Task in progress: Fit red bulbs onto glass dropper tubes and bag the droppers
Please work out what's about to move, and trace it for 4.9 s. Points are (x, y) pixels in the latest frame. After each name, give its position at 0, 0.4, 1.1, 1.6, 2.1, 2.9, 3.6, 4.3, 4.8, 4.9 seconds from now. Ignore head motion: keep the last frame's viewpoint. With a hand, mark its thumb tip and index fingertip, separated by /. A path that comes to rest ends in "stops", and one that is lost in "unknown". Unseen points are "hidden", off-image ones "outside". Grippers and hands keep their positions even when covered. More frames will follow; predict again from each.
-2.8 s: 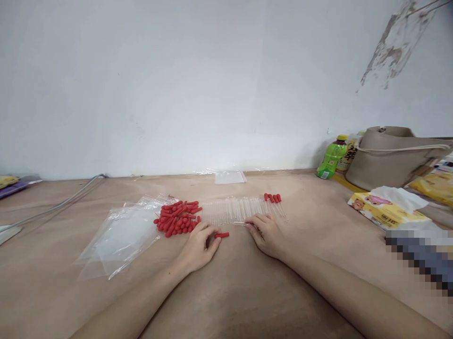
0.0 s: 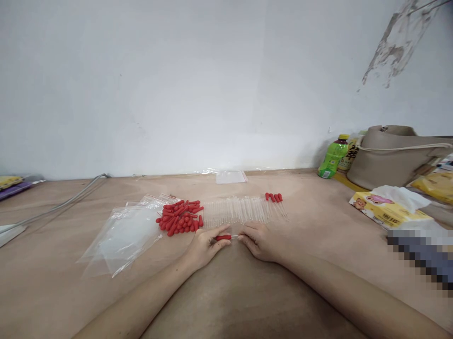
red rubber bulb: (224, 237) (244, 215) hidden hidden (288, 197) stops
clear glass dropper tube: (237, 236) (257, 215) hidden hidden (291, 209) stops
clear glass dropper tube: hidden hidden hidden hidden hidden (244, 219) (241, 225) (239, 232) stops
left hand: (228, 242)/(230, 226) (229, 242)/(235, 229) (228, 242)/(236, 235) (229, 242)/(235, 234) (216, 224)/(214, 222) (201, 213)/(197, 217) (229, 235)/(233, 236) (228, 235)/(232, 236) (229, 238)/(232, 242) (229, 237)/(231, 239)
right hand: (241, 237)/(241, 242) (260, 215)/(261, 220) (277, 202)/(284, 209) (272, 205)/(276, 212) (267, 204)/(267, 206) (252, 223)/(247, 223) (249, 228)/(243, 226) (246, 234)/(238, 235) (248, 232)/(241, 235) (246, 234)/(242, 236)

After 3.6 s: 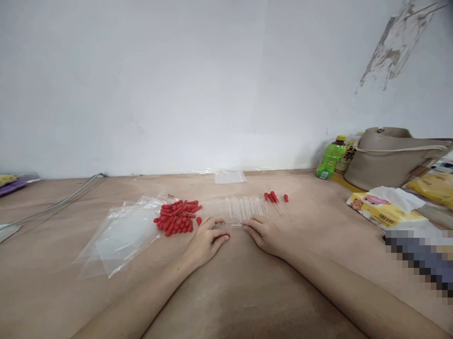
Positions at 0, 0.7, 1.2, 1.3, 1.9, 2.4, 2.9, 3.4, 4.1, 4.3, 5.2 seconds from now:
clear glass dropper tube: (239, 225) (237, 232) (236, 234) (237, 233) (237, 236) (238, 235) (237, 235) (237, 234) (239, 233) (238, 233) (236, 238)
right hand: (247, 228)/(242, 226) (244, 234)/(236, 235) (246, 233)/(239, 235) (244, 234)/(241, 236) (242, 236)/(244, 239) (242, 237)/(243, 242) (244, 235)/(240, 239) (242, 235)/(244, 243) (246, 234)/(242, 236) (245, 235)/(241, 236) (242, 240)/(240, 245)

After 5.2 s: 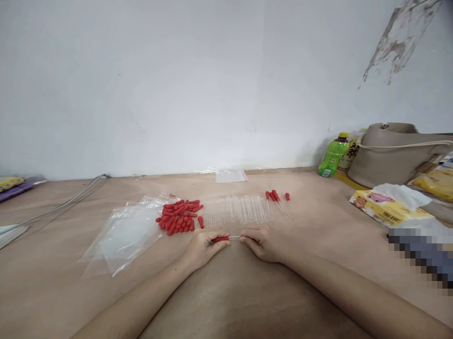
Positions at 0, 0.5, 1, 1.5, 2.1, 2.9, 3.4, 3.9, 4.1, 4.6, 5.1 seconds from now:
red rubber bulb: (222, 239) (220, 238) (274, 184) (283, 194) stops
clear glass dropper tube: (237, 237) (235, 236) (282, 194) (288, 204) hidden hidden (289, 206) stops
red rubber bulb: (201, 222) (201, 222) (201, 222) (201, 222) (201, 222) (201, 222) (201, 226) (220, 228) (219, 228) (222, 230) (227, 240)
clear glass dropper tube: hidden hidden hidden hidden hidden hidden (239, 221) (237, 226) (237, 226) (237, 229) (239, 236)
left hand: (229, 243)/(231, 239) (228, 241)/(229, 238) (221, 234)/(223, 223) (221, 235)/(225, 230) (223, 234)/(226, 231) (203, 219)/(204, 217) (201, 219)/(198, 219) (227, 230)/(224, 227) (226, 229)/(220, 227) (228, 232)/(229, 230) (229, 240)/(233, 243)
right hand: (243, 239)/(241, 244) (241, 237)/(244, 245) (278, 194)/(278, 196) (279, 199)/(280, 201) (275, 206)/(277, 210) (273, 202)/(278, 209) (245, 229)/(239, 224) (247, 231)/(238, 227) (247, 231)/(237, 226) (244, 235)/(236, 230) (248, 237)/(237, 236)

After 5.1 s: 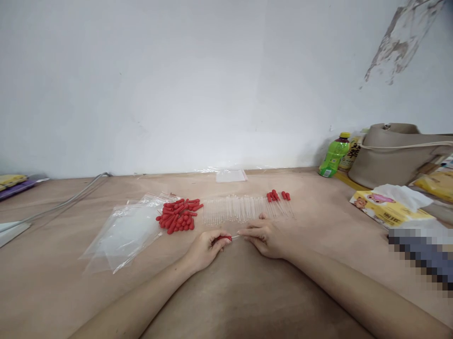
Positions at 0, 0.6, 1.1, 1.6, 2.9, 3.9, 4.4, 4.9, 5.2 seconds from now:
red rubber bulb: (226, 238) (225, 235) (224, 232) (225, 237) (243, 219) (295, 196) (303, 199) (295, 196) (290, 194)
clear glass dropper tube: (239, 235) (239, 233) (238, 231) (239, 235) (255, 220) hidden hidden (304, 194) (292, 196)
left hand: (229, 239)/(233, 242) (229, 238)/(232, 236) (228, 237)/(231, 228) (229, 241)/(232, 230) (231, 243)/(231, 225) (231, 245)/(235, 235) stops
right hand: (248, 236)/(237, 235) (247, 234)/(240, 234) (245, 235)/(242, 235) (244, 236)/(243, 240) (258, 223)/(261, 229) (276, 207)/(280, 214) (277, 201)/(280, 205) (300, 195)/(303, 204) (293, 199)/(298, 207)

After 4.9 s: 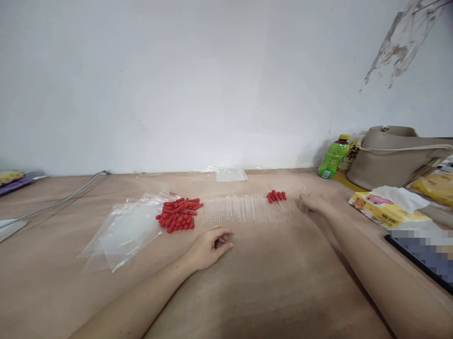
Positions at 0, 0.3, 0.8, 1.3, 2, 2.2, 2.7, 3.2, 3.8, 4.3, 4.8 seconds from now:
red rubber bulb: (294, 196) (289, 194) (281, 191) (282, 192) stops
clear glass dropper tube: (303, 194) (292, 197) (276, 185) (289, 189) (289, 207) stops
red rubber bulb: hidden hidden hidden hidden hidden hidden (194, 212) (218, 216) (226, 232) (224, 232) (225, 238)
clear glass dropper tube: hidden hidden hidden hidden (241, 216) (237, 224) (236, 226) (242, 218) (241, 226) (238, 232) (239, 235)
left hand: (232, 245)/(236, 236) (232, 244)/(236, 236) (231, 244)/(236, 235) (232, 245)/(236, 236) (203, 213)/(202, 213) (192, 208)/(190, 212) (186, 211)/(190, 209) (212, 218)/(216, 215) (229, 232)/(232, 233) (228, 234)/(231, 235) (231, 241)/(232, 242)
right hand: (299, 195)/(303, 204) (292, 199)/(298, 207) (283, 195)/(284, 200) (288, 191)/(287, 197) (250, 221)/(244, 218) (247, 228)/(240, 227) (247, 229)/(240, 229) (251, 223)/(246, 223) (248, 229)/(242, 227) (245, 234)/(240, 234) (247, 235)/(242, 237)

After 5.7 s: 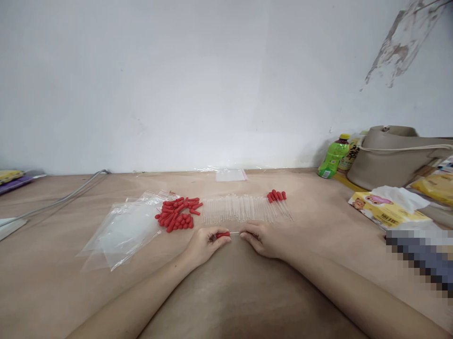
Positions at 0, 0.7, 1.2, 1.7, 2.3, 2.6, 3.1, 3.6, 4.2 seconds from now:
red rubber bulb: (223, 234) (223, 236) (222, 237) (221, 236) (222, 239) (222, 235) (282, 187) (283, 194) (283, 196)
clear glass dropper tube: (237, 233) (237, 234) (236, 237) (235, 234) (235, 238) (236, 234) (289, 195) (288, 204) (288, 208)
left hand: (229, 238)/(230, 234) (227, 240)/(230, 226) (228, 241)/(231, 227) (228, 239)/(229, 218) (228, 242)/(232, 220) (229, 239)/(232, 221) (228, 241)/(232, 227) stops
right hand: (244, 236)/(239, 236) (244, 235)/(241, 237) (241, 237)/(242, 242) (240, 234)/(241, 239) (239, 237)/(241, 245) (238, 234)/(241, 238) (283, 193)/(290, 203) (288, 202)/(290, 205) (288, 206)/(285, 203)

